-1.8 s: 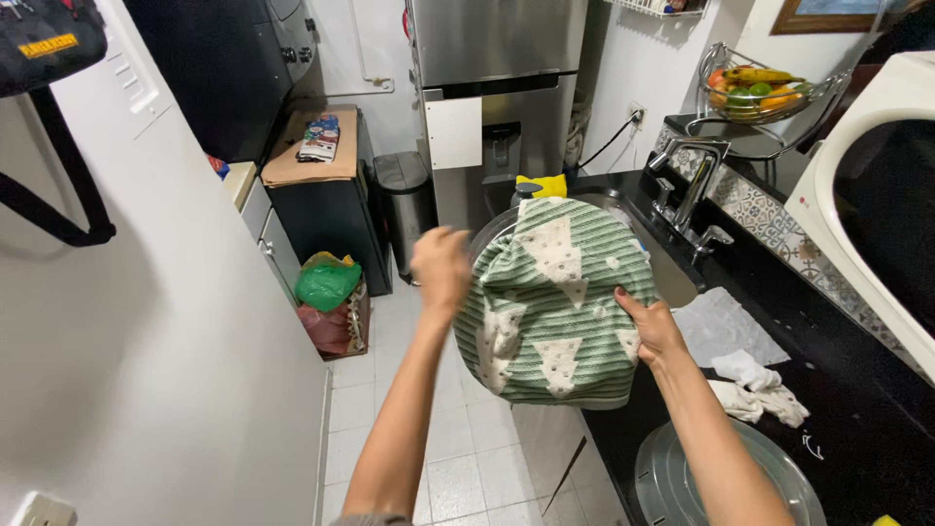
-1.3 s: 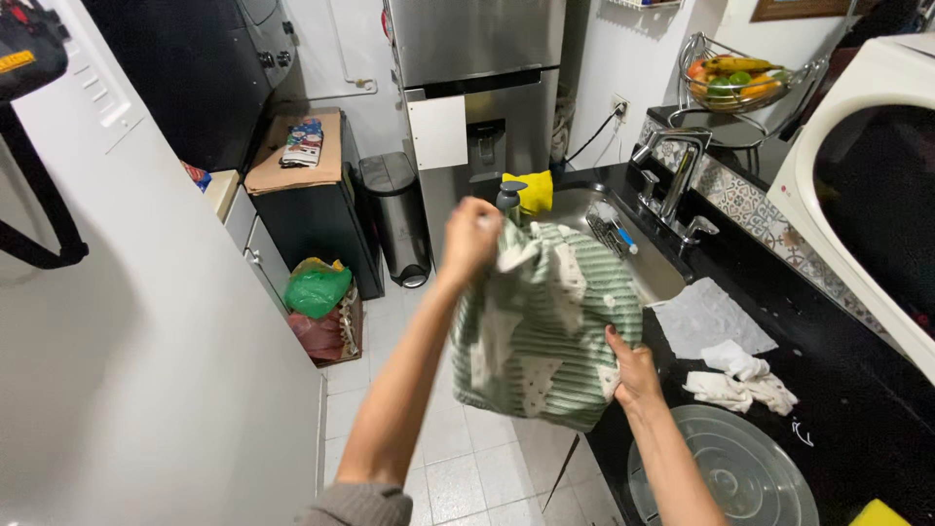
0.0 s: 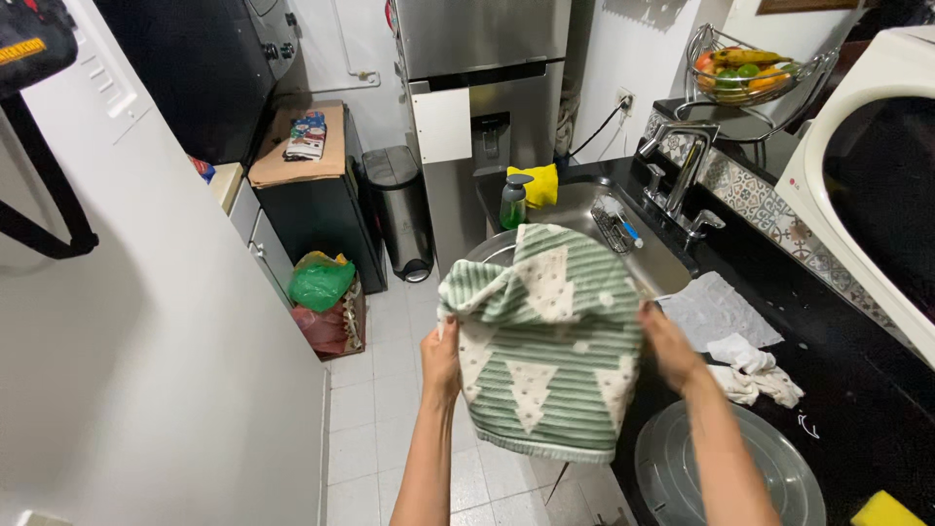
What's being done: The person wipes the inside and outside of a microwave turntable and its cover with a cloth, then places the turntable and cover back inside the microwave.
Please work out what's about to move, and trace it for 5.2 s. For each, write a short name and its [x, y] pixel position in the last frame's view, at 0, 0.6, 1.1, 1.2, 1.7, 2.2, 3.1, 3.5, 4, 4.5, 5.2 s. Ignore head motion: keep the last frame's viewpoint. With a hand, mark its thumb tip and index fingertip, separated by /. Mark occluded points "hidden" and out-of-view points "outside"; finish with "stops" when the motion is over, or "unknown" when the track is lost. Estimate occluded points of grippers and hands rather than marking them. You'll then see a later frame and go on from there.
round clear glass microwave turntable: [541, 324] [535, 339] [542, 348] [540, 348] [536, 336] [537, 343] [551, 351] [551, 364] [554, 364] [561, 366] [573, 382]
green striped towel with white trees: [544, 343] [538, 352] [548, 361] [542, 363] [535, 351] [538, 371] [547, 369] [553, 375] [550, 385] [570, 398] [573, 394]
left hand: [453, 317]/[465, 325] [459, 325]/[464, 350] [465, 345]/[468, 368] [463, 346]/[468, 370] [455, 344]/[460, 371] [462, 344]/[469, 370] [476, 349]/[480, 374] [467, 342]/[469, 365] [557, 333]/[543, 305] [613, 360]/[617, 310] [571, 290]/[548, 297]
right hand: [639, 307]/[630, 297] [550, 238]/[553, 240] [575, 283]/[570, 239] [562, 323]/[571, 274] [562, 397]/[561, 408] [542, 331]/[552, 319] [539, 264]/[542, 229] [609, 360]/[604, 355] [627, 374]/[614, 389] [631, 381]/[625, 397] [645, 382]/[644, 380]

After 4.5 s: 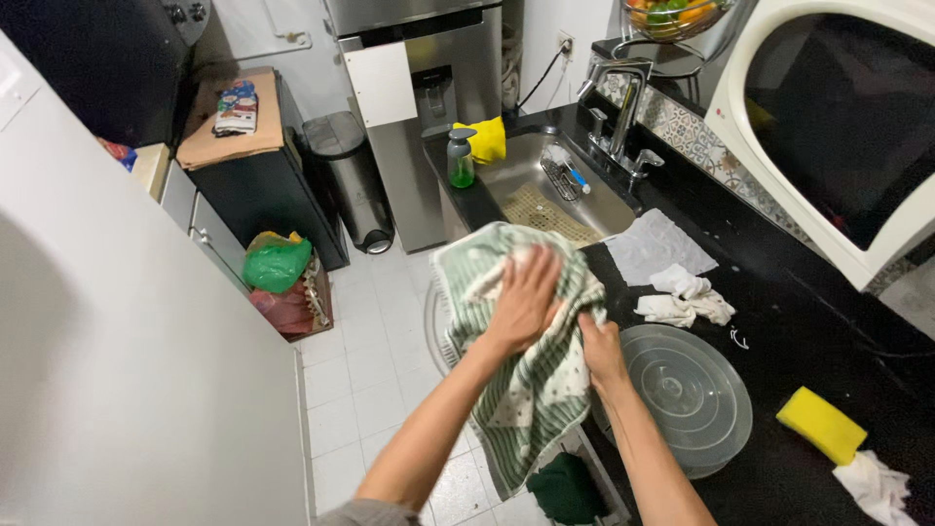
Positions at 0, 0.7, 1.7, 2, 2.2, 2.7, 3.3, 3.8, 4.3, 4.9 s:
round clear glass microwave turntable: [513, 311] [526, 324] [533, 334] [516, 310] [507, 304] [506, 269] [498, 266] [485, 267] [476, 273] [487, 269]
green striped towel with white trees: [522, 339] [526, 336] [524, 340] [513, 318] [505, 310] [499, 273] [486, 272] [477, 275] [459, 282] [489, 287]
left hand: [558, 297]/[558, 250] [517, 236]/[496, 246] [492, 282]/[471, 292] [451, 272]/[449, 288] [441, 265]/[437, 290] [428, 273]/[439, 280] [423, 268]/[436, 274] [408, 271]/[424, 279] [394, 285]/[410, 295] [384, 271]/[408, 278]
right hand: [579, 317]/[574, 333] [591, 316]/[591, 315] [572, 284]/[583, 311] [579, 269]/[579, 279] [571, 264]/[582, 238] [490, 284]/[510, 233] [484, 261]/[498, 208] [506, 288]/[503, 236] [503, 333]/[481, 290] [596, 244]/[592, 253]

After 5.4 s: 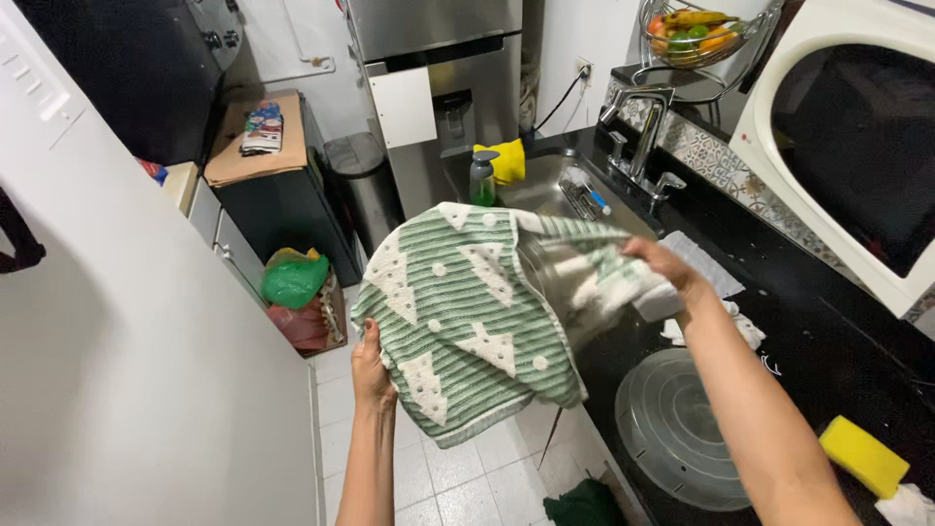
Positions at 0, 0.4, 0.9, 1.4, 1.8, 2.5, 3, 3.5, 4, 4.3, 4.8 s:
round clear glass microwave turntable: [467, 302] [482, 304] [506, 314] [511, 306] [519, 321] [529, 312] [539, 323] [547, 354] [537, 379] [559, 342] [554, 329]
green striped towel with white trees: [485, 314] [482, 319] [498, 330] [506, 320] [511, 321] [520, 311] [534, 303] [569, 326] [570, 328] [559, 333] [552, 376]
left hand: [370, 314]/[392, 319] [388, 325]/[409, 334] [427, 309]/[425, 322] [428, 308]/[432, 318] [464, 315]/[442, 319] [556, 309]/[530, 278] [570, 293]/[582, 263] [575, 253]/[568, 244] [584, 259]/[562, 262] [494, 268]/[488, 284] [474, 350]/[490, 358]
right hand: [618, 244]/[596, 251] [550, 301]/[552, 280] [535, 272]/[531, 257] [566, 273]/[565, 284] [569, 317]/[570, 317] [571, 317]/[573, 323] [586, 323]/[587, 329] [601, 343]/[604, 348] [595, 347]/[599, 342] [629, 332]/[633, 335] [621, 315]/[627, 318]

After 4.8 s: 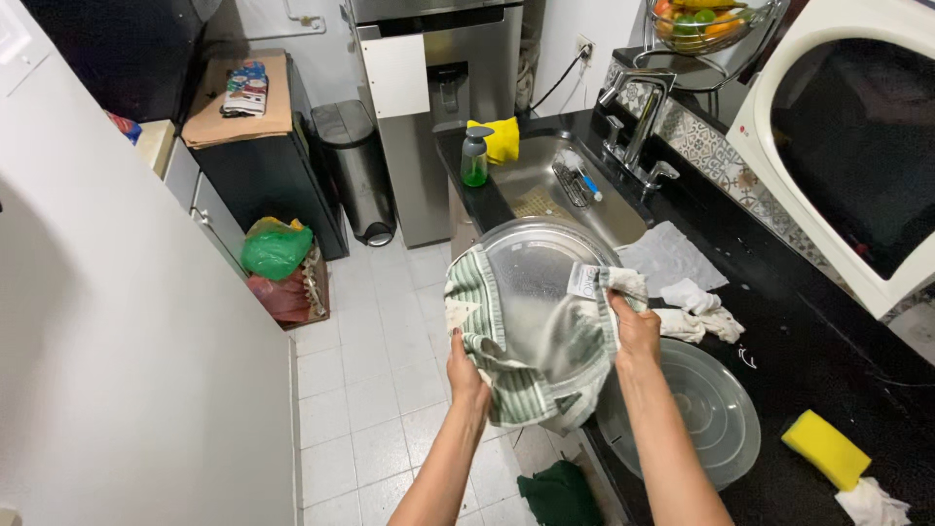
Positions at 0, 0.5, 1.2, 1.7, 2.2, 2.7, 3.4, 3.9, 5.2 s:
round clear glass microwave turntable: [541, 308] [526, 294] [518, 300] [519, 293] [497, 309] [475, 316] [482, 329] stops
green striped towel with white trees: [535, 354] [520, 346] [516, 343] [519, 352] [543, 351] [561, 334] [539, 321] [551, 335] [548, 371]
left hand: [460, 325]/[476, 333] [464, 324]/[469, 331] [451, 319]/[441, 317] [451, 350]/[471, 344] [428, 338]/[444, 321] [383, 353]/[418, 329] [392, 362]/[428, 341] [394, 357]/[431, 337] [500, 285]/[504, 288]
right hand: [607, 297]/[612, 301] [582, 314]/[570, 314] [565, 320]/[560, 319] [572, 318]/[570, 310] [559, 319]/[547, 319] [578, 281]/[589, 271] [478, 301]/[480, 289] [510, 284]/[500, 290] [534, 319]/[541, 323]

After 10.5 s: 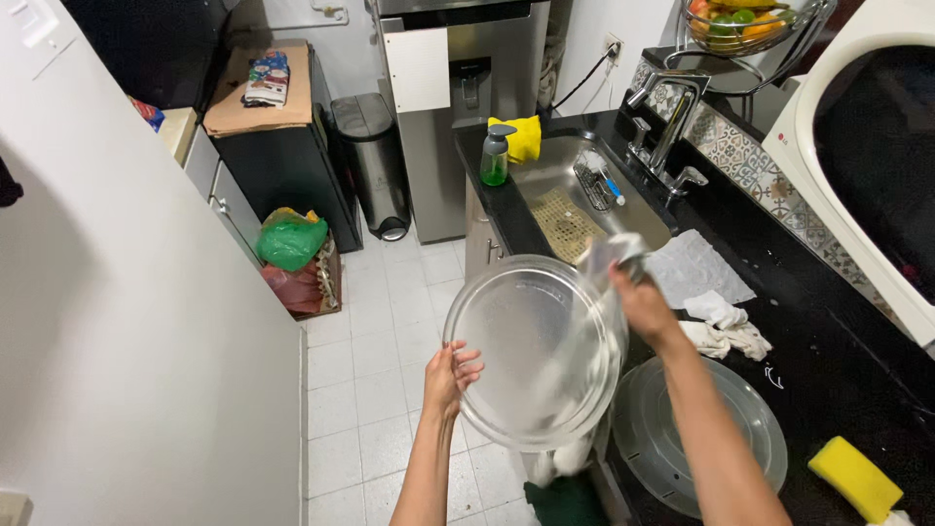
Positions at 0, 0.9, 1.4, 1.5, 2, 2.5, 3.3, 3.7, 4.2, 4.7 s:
round clear glass microwave turntable: [533, 352] [548, 348] [551, 350] [551, 352] [521, 329] [527, 330] [526, 339] [521, 337] [525, 337] [527, 341]
green striped towel with white trees: [587, 336] [553, 304] [562, 309] [560, 305] [572, 347] [573, 339] [567, 377] [604, 358] [573, 357] [572, 355]
left hand: [447, 343]/[463, 342] [455, 343]/[474, 344] [465, 349]/[480, 349] [465, 352]/[480, 352] [446, 346]/[467, 343] [448, 346]/[471, 345] [451, 354]/[473, 353] stops
right hand: [601, 270]/[602, 295] [550, 289]/[582, 272] [547, 299]/[582, 272] [548, 283]/[577, 276] [563, 338]/[590, 306] [567, 289]/[598, 256] [557, 332]/[595, 291] [655, 282]/[654, 284] [579, 291]/[580, 283] [559, 290]/[586, 289]

